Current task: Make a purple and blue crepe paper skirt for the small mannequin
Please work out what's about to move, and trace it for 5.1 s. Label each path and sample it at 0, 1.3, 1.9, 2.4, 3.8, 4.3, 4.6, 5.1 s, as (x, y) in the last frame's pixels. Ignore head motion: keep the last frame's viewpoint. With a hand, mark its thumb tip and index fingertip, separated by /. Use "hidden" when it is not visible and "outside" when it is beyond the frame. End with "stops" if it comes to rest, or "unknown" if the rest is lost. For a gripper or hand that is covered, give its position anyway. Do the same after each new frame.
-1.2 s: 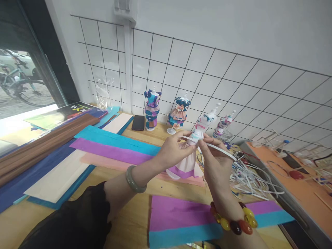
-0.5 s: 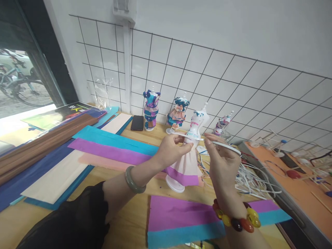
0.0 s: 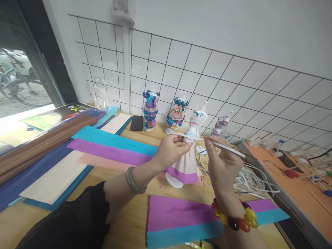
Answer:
small white mannequin with cream and purple skirt: (189, 150) (191, 153) (192, 150) (191, 150) (189, 149) (192, 153) (191, 155) (191, 157)
white tape strip: (209, 142) (204, 140) (202, 139) (202, 141) (200, 141) (202, 140) (203, 140) (206, 140)
left hand: (193, 144)/(192, 138) (195, 145)/(197, 138) (188, 138)/(189, 135) (185, 135)/(186, 143) (194, 145)/(183, 134) (196, 144)/(185, 139) (195, 143)/(186, 139) (192, 140)/(191, 139)

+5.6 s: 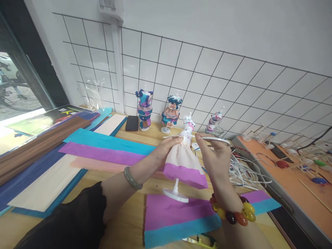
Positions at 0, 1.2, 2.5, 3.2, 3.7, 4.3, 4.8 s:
small white mannequin with cream and purple skirt: (183, 156) (184, 154) (186, 141) (179, 148) (177, 149) (176, 150) (174, 153)
white tape strip: (198, 138) (196, 138) (194, 142) (182, 143) (180, 144) (178, 141) (175, 141)
left hand: (185, 138)/(189, 140) (182, 141)/(184, 136) (194, 159)/(199, 160) (184, 141)/(182, 131) (185, 143)/(184, 134) (184, 142)/(182, 136) (184, 143)/(180, 137)
right hand: (199, 137)/(196, 137) (193, 137)/(192, 143) (194, 138)/(194, 138) (187, 140)/(186, 138) (188, 139)/(185, 139) (188, 140)/(184, 140) (186, 139)/(180, 140)

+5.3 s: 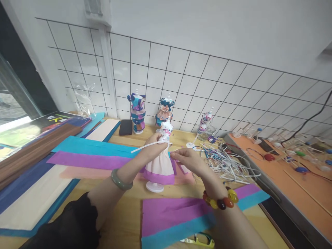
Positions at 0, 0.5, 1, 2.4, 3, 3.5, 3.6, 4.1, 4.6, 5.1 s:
small white mannequin with cream and purple skirt: (161, 156) (163, 159) (163, 158) (160, 156) (159, 157) (158, 160) (158, 162) (161, 165) (162, 165) (165, 166)
white tape strip: (160, 143) (161, 143) (172, 150) (192, 161) hidden hidden hidden hidden hidden hidden
yellow and black snips: (199, 241) (199, 241) (199, 241) (199, 241) (199, 240) (208, 236) (217, 241) (184, 187) (179, 177) (179, 175)
left hand: (167, 144)/(166, 140) (169, 146)/(169, 142) (173, 144)/(169, 140) (170, 142)/(167, 139) (171, 144)/(170, 141) (172, 148)/(170, 146) (172, 148)/(170, 146) (173, 150)/(172, 147) (175, 150)/(175, 147) (177, 151)/(177, 148)
right hand: (171, 153)/(174, 160) (172, 150)/(168, 144) (174, 148)/(171, 148) (198, 167)/(192, 152) (199, 243)/(188, 244) (224, 240)/(203, 240) (233, 246)/(213, 247) (185, 174)/(176, 181) (181, 163)/(173, 178) (184, 162)/(173, 170)

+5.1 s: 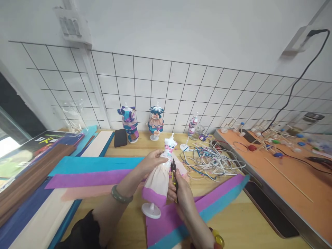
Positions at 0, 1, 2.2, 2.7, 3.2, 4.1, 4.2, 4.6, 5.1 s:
small white mannequin with cream and purple skirt: (161, 175) (159, 172) hidden hidden (153, 171) (148, 159) (148, 158) (151, 162) (153, 180)
yellow and black snips: (175, 180) (182, 177) (188, 202) (202, 174) (193, 170) hidden hidden hidden hidden
right hand: (177, 169)/(169, 176) (181, 166)/(176, 175) (185, 195)/(187, 209) (201, 175)/(200, 176) (190, 171)/(187, 164) (175, 148)/(176, 146) (174, 147)/(175, 145) (159, 144)/(157, 147) (163, 159)/(161, 156)

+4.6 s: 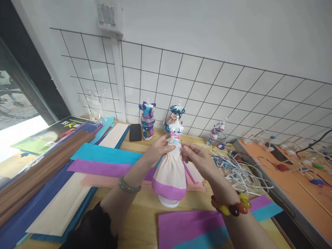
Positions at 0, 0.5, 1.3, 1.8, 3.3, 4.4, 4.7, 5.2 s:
small white mannequin with cream and purple skirt: (172, 164) (176, 185) (170, 176) (162, 160) (177, 169) (193, 185) (191, 182) (185, 171)
joined purple and blue crepe paper strip: (214, 227) (214, 227) (214, 227) (219, 228) (225, 197) (237, 204) (235, 202) (235, 201)
left hand: (176, 146)/(177, 136) (182, 161)/(191, 149) (174, 161)/(181, 140) (166, 153)/(170, 131) (187, 160)/(185, 145) (193, 162)/(196, 154) (194, 166)/(197, 156) (189, 167)/(194, 157)
right hand: (183, 147)/(178, 149) (191, 165)/(184, 160) (206, 173)/(189, 158) (168, 220)/(163, 222) (196, 172)/(194, 172) (202, 170)/(203, 173) (201, 168)/(201, 173) (202, 165)/(205, 174)

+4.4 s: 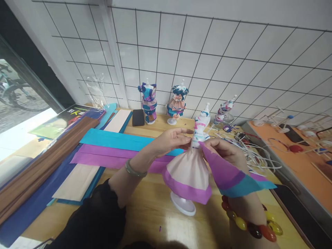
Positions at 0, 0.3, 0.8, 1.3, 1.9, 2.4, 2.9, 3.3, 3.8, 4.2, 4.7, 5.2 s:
small white mannequin with cream and purple skirt: (192, 163) (190, 160) (185, 150) (183, 147) (179, 147) (179, 147) (181, 149) (181, 149) (182, 150) (182, 151) (180, 149) (168, 135)
joined purple and blue crepe paper strip: (236, 179) (235, 178) (235, 177) (212, 168) (203, 172) (204, 172) (204, 172) (205, 171) (206, 170) (208, 170) (205, 171) (207, 164)
left hand: (193, 140)/(197, 133) (194, 145)/(198, 136) (189, 146)/(195, 137) (190, 143)/(190, 129) (187, 143)/(189, 129) (187, 144)/(191, 130) (190, 143)/(193, 133) (192, 142)/(197, 136) (191, 142)/(199, 137) (193, 141)/(199, 138) (193, 142)/(193, 138) (181, 130)/(182, 121)
right hand: (202, 147)/(203, 151) (200, 146)/(200, 152) (202, 144)/(205, 152) (196, 146)/(195, 144) (193, 144)/(190, 146) (190, 144)/(191, 149) (191, 145)/(192, 150) (192, 144)/(195, 147) (190, 144)/(196, 148) (190, 144)/(197, 148) (186, 147)/(193, 146) (185, 149)/(189, 138)

